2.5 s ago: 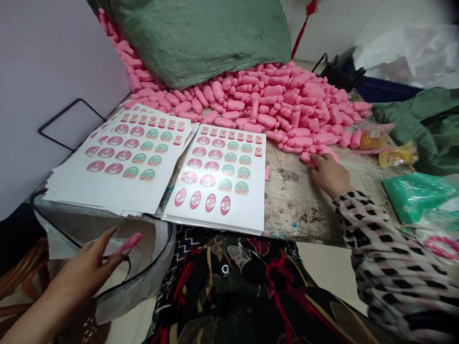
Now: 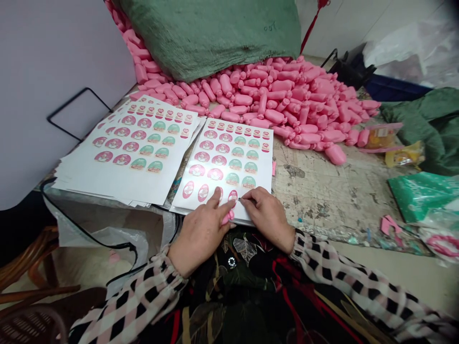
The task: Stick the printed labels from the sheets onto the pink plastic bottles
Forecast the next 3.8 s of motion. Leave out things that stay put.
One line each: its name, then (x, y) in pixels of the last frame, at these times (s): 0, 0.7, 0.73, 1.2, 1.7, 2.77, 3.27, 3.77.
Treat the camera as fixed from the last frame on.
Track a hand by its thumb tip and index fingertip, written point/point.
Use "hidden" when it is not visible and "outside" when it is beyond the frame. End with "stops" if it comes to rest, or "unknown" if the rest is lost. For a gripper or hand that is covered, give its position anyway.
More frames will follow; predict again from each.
pink plastic bottle: (226, 219) (230, 227) (230, 227) (212, 213) (224, 205) (232, 216) hidden hidden
pink plastic bottle: (335, 154) (335, 154) (335, 154) (335, 154) (335, 154) (335, 154) (334, 152) (297, 163)
oval pink label: (232, 198) (232, 198) (232, 198) (244, 189) (227, 205) (230, 216) hidden hidden
small craft knife: (246, 199) (245, 194) (245, 195) (266, 190) (252, 202) (245, 195) hidden hidden
left hand: (231, 222)/(236, 202) (228, 227)/(243, 202) (228, 227)/(243, 202) (226, 211)/(227, 195) (213, 180)/(234, 184) (231, 189)/(247, 203) unknown
right hand: (245, 200)/(243, 202) (238, 194)/(243, 199) (238, 194)/(243, 199) (252, 188)/(259, 192) (237, 203)/(246, 205) (234, 198)/(239, 192) (333, 151)/(337, 149) (293, 163)/(291, 160)

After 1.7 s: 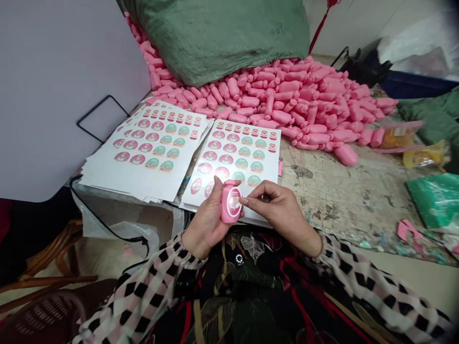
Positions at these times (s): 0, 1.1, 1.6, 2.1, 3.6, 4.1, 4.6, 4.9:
pink plastic bottle: (230, 203) (237, 213) hidden hidden hidden hidden hidden hidden
pink plastic bottle: (346, 154) (346, 154) (343, 152) (303, 162) (156, 256) (95, 253) (208, 195) (212, 195)
oval pink label: (233, 203) (235, 213) hidden hidden hidden hidden hidden hidden
small craft knife: (257, 200) (250, 193) hidden hidden (247, 205) (245, 204) (233, 186) (234, 187)
left hand: (220, 178)/(239, 182) (237, 187)/(252, 201) unknown
right hand: (242, 200)/(251, 203) (239, 196)/(244, 190) (343, 151)/(347, 149) (299, 162)/(298, 160) (240, 207)/(236, 207) (237, 207)/(235, 205) (234, 188)/(233, 185) (235, 189)/(236, 189)

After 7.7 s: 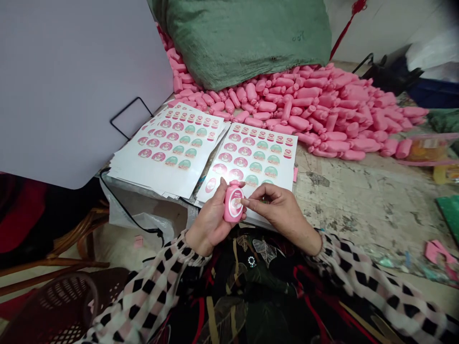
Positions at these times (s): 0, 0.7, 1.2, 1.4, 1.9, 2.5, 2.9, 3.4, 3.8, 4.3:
pink plastic bottle: (233, 203) (231, 207) (165, 226) (156, 220) hidden hidden hidden hidden hidden hidden
clear plastic bag with black rim: (147, 210) (147, 210) (147, 210) (147, 210) (141, 227) (138, 236) (137, 244) (136, 242) (142, 245) (138, 254)
small craft knife: (258, 200) (266, 195) (261, 204) (261, 207) (261, 207) (255, 211) (204, 221) (200, 230) (225, 236) (233, 235)
left hand: (225, 180)/(243, 185) (244, 203)/(241, 190) (167, 240)/(182, 217) (156, 213)/(156, 210) unknown
right hand: (244, 201)/(251, 204) (251, 197)/(255, 196) (247, 210)/(247, 203) (247, 210)/(248, 209) (249, 209)/(248, 210) (244, 213)/(242, 215) (209, 220)/(201, 221) (206, 228)/(198, 230) (224, 237)/(214, 239) (232, 237)/(224, 240)

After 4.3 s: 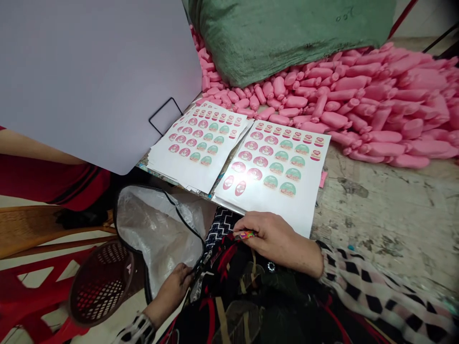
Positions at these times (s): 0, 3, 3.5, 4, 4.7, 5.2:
clear plastic bag with black rim: (164, 234) (166, 237) (165, 228) (165, 221) stops
small craft knife: (245, 234) (196, 230) hidden hidden (318, 210) hidden
right hand: (244, 236)/(236, 237) (193, 234)/(191, 239) unknown

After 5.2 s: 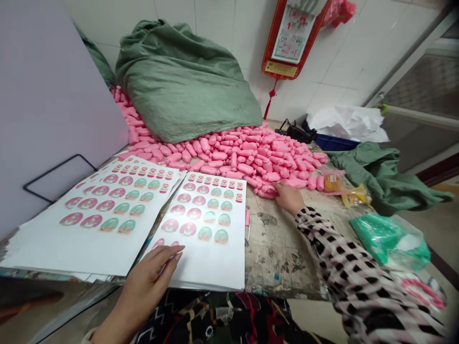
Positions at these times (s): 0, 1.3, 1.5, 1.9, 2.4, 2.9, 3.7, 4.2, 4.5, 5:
pink plastic bottle: hidden (156, 265) (157, 264) (157, 265) (175, 289) (173, 291) (175, 265) (175, 266) (173, 270) (172, 283)
oval pink label: (174, 245) (174, 245) (174, 245) (174, 245) (175, 252) (175, 243) (180, 263) (180, 265) (178, 268) (173, 285)
small craft knife: hidden (187, 243) (185, 245) (184, 249) hidden hidden (198, 255) (198, 256) (200, 255) (203, 251)
left hand: (179, 261)/(183, 250) (164, 266)/(165, 252) (164, 269)/(166, 249) (164, 269)/(167, 249) (178, 295)/(184, 262) (174, 300)/(184, 266) (164, 240)/(193, 249) (162, 242)/(191, 249) (182, 260)/(190, 254) (190, 302)/(192, 267)
right hand: (278, 195)/(272, 185) (187, 244)/(188, 241) (184, 247)/(188, 246) (184, 251)/(185, 252) (179, 249)/(186, 252) (177, 240)/(185, 244) (184, 260)/(194, 259) (183, 261)/(192, 260) (187, 259)/(194, 261) (189, 255)/(194, 245)

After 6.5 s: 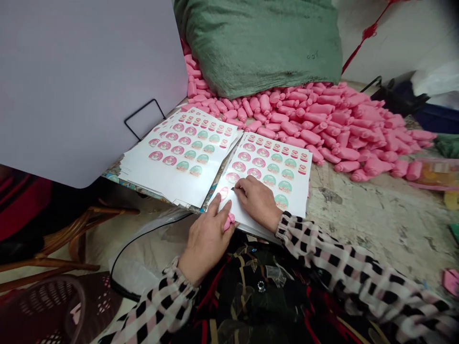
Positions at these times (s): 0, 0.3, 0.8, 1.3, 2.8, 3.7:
pink plastic bottle: (229, 222) (229, 223) (230, 223) (230, 225) (225, 222) (245, 216)
oval pink label: (223, 193) (223, 193) (223, 193) (223, 193) (243, 208) (244, 217)
small craft knife: (235, 189) (235, 190) (234, 195) hidden hidden (267, 214)
left hand: (233, 222)/(232, 203) (233, 223)/(231, 203) (231, 222)/(232, 202) (232, 223)/(232, 201) (212, 193)/(236, 204) (233, 186)/(259, 195)
right hand: (238, 188)/(237, 191) (237, 189)/(237, 193) (236, 194)/(234, 197) (233, 195)/(233, 198) (251, 206)/(258, 207) (255, 215)/(261, 219)

